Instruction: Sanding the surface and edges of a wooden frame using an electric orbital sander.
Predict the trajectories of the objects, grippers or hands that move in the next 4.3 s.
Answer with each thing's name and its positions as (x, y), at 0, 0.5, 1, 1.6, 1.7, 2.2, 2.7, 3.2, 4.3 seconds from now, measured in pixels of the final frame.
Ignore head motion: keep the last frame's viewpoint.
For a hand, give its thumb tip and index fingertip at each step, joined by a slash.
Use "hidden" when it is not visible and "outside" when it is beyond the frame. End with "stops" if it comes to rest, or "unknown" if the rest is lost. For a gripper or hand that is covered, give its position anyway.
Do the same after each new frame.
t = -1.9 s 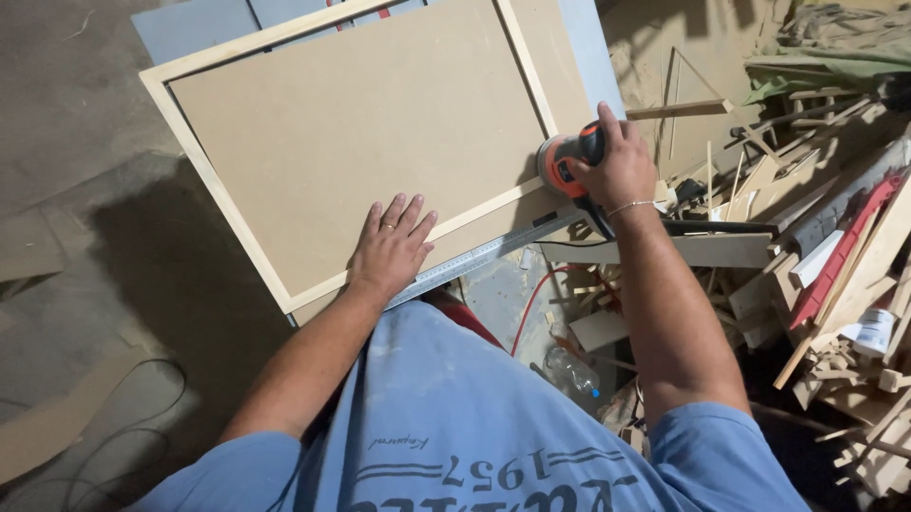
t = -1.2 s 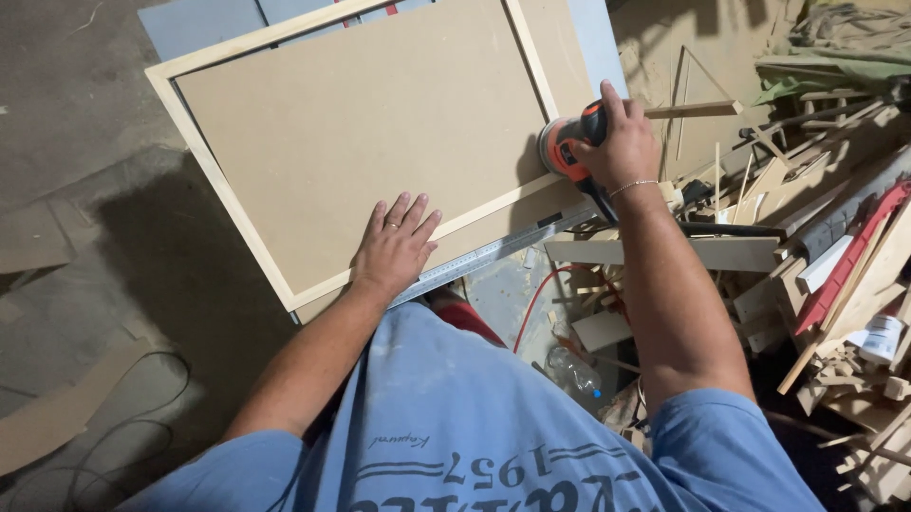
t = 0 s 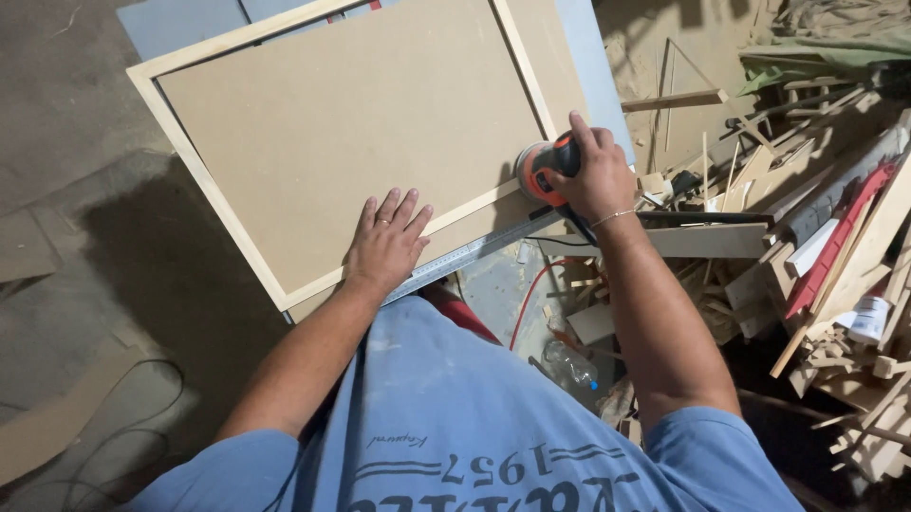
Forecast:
orange and black orbital sander: (548, 169) (507, 186) (482, 198) (534, 170) (540, 165) (530, 167) (486, 191) (433, 219) (322, 285)
rectangular light wooden frame: (343, 128) (346, 125) (355, 116) (349, 124) (350, 124) (371, 133) (386, 121) (390, 123) (392, 134)
left hand: (428, 242)/(429, 209) (429, 243)/(429, 208) (422, 241)/(425, 207) (427, 242)/(425, 208) (426, 242)/(425, 208) (291, 214)/(243, 180) (308, 200)/(258, 172) stops
right hand: (551, 179)/(574, 115) (501, 206)/(519, 141) (475, 220)/(487, 160) (532, 185)/(558, 122) (539, 181)/(564, 119) (534, 180)/(553, 117) (490, 211)/(497, 145) (440, 236)/(435, 178) (316, 328)/(296, 271)

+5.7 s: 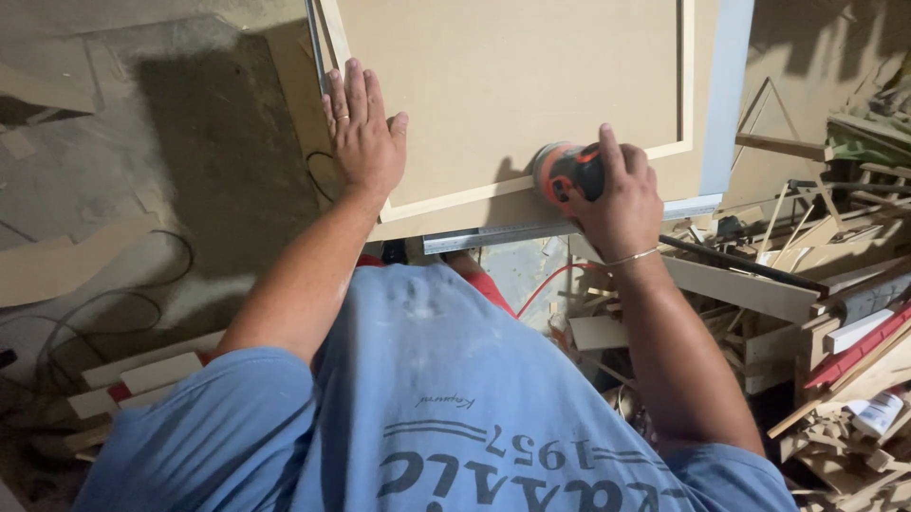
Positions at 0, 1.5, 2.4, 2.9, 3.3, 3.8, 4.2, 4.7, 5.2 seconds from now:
orange and black orbital sander: (569, 175) (619, 161) (471, 201) (410, 221) (394, 226) (379, 222) stops
left hand: (407, 114)/(368, 68) (390, 157)/(364, 79) (392, 153)/(367, 80) (394, 155)/(369, 82) (395, 155)/(370, 82) (390, 142)/(373, 81) stops
right hand: (573, 198)/(605, 128) (630, 175)/(669, 108) (478, 222)/(481, 161) (435, 249)/(410, 194) (420, 252)/(386, 201) (404, 243)/(368, 188) (408, 235)/(368, 185) stops

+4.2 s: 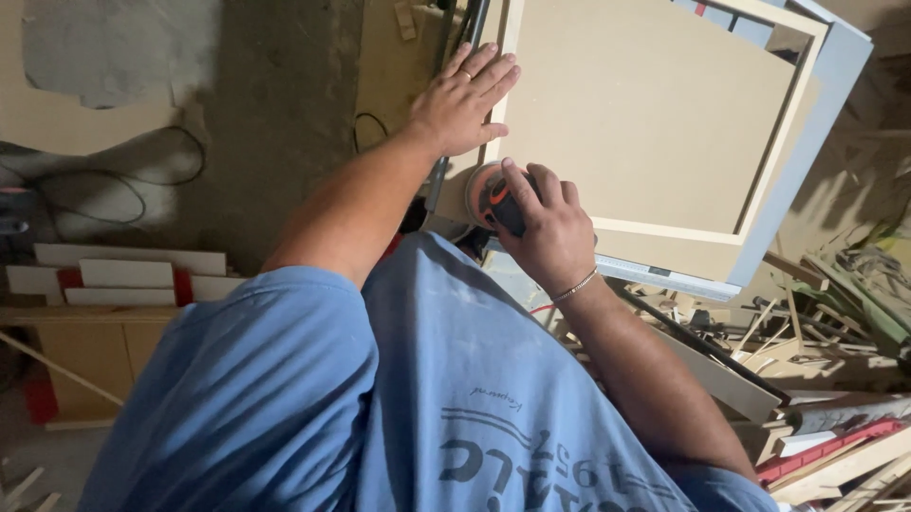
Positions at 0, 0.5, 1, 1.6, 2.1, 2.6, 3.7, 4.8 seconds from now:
orange and black orbital sander: (497, 198) (495, 197) (498, 197) (513, 212) (509, 205) (505, 192) (516, 204) (511, 201)
right hand: (508, 222)/(507, 162) (505, 222)/(508, 159) (504, 221)/(512, 161) (524, 240)/(524, 185) (517, 229)/(518, 170) (506, 212)/(518, 155) (510, 225)/(524, 167) (514, 232)/(519, 167)

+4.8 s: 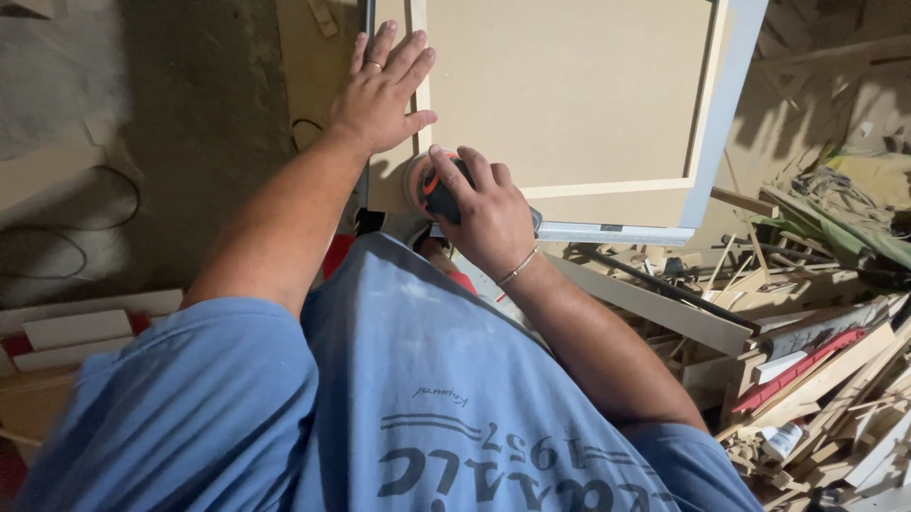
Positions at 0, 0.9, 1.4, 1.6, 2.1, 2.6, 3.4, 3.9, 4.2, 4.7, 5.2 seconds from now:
orange and black orbital sander: (437, 186) (457, 192) (465, 192) (473, 192) (483, 190) (499, 194) (558, 192) (578, 188) (588, 187) (605, 183) (630, 177)
right hand: (449, 216)/(435, 149) (463, 214)/(467, 158) (468, 218)/(476, 158) (486, 216)/(486, 157) (491, 220)/(499, 159) (508, 220)/(522, 161) (560, 216)/(593, 154) (577, 215)/(618, 151) (589, 205)/(630, 148) (606, 199)/(649, 143) (632, 191)/(681, 136)

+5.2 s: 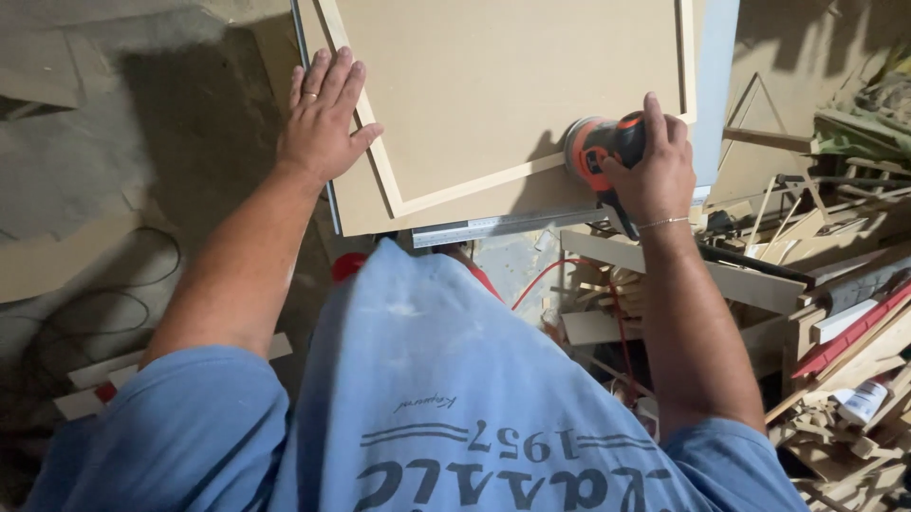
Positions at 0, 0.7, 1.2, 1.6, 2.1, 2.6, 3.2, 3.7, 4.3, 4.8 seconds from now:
orange and black orbital sander: (604, 151) (648, 139) (638, 139) (592, 142) (510, 168) (444, 194) (498, 176) (540, 158) (596, 141) (649, 127)
rectangular light wooden frame: (515, 67) (515, 70) (516, 73) (515, 72) (513, 74) (509, 74) (497, 57) (497, 51) (499, 50) (505, 51)
right hand: (609, 164)/(650, 96) (656, 142)/(711, 80) (646, 143)/(694, 77) (597, 153)/(635, 84) (514, 192)/(529, 120) (459, 237)/(433, 165) (495, 209)/(503, 142) (539, 191)/(558, 118) (595, 173)/(629, 99) (650, 143)/(699, 77)

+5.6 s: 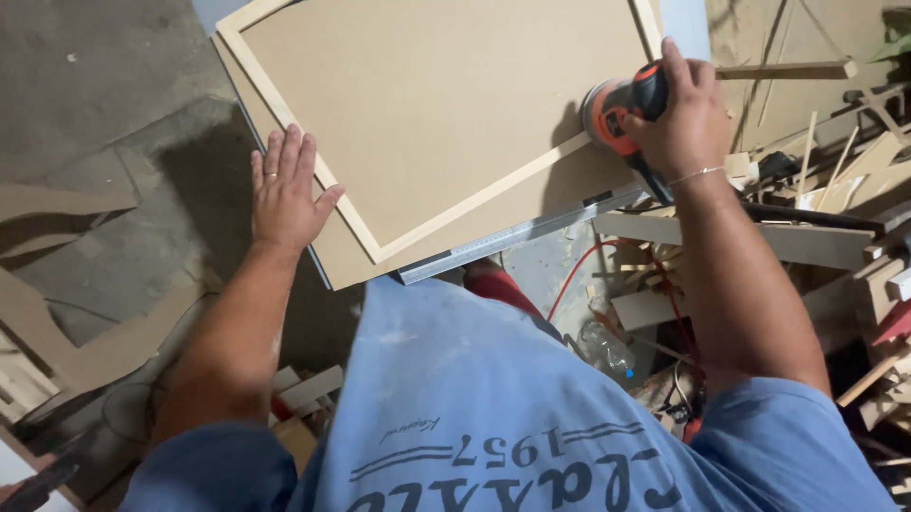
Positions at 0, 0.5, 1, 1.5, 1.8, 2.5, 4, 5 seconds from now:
orange and black orbital sander: (625, 114) (527, 161) (526, 186) (539, 193) (549, 189) (556, 180) (578, 160) (542, 173)
rectangular light wooden frame: (448, 90) (451, 80) (449, 80) (422, 41) (397, 47) (412, 79) (424, 98) (423, 108)
left hand: (341, 189)/(309, 137) (350, 195)/(314, 141) (343, 214)/(331, 174) (436, 236)/(418, 219) (478, 219)/(465, 206) (387, 202)/(361, 148) (395, 204)/(368, 142) (392, 194)/(365, 135)
right hand: (630, 122)/(669, 42) (532, 187)/(544, 109) (530, 213)/(551, 136) (538, 218)/(570, 143) (550, 209)/(581, 137) (557, 197)/(585, 127) (583, 171)/(616, 99) (548, 183)/(570, 113)

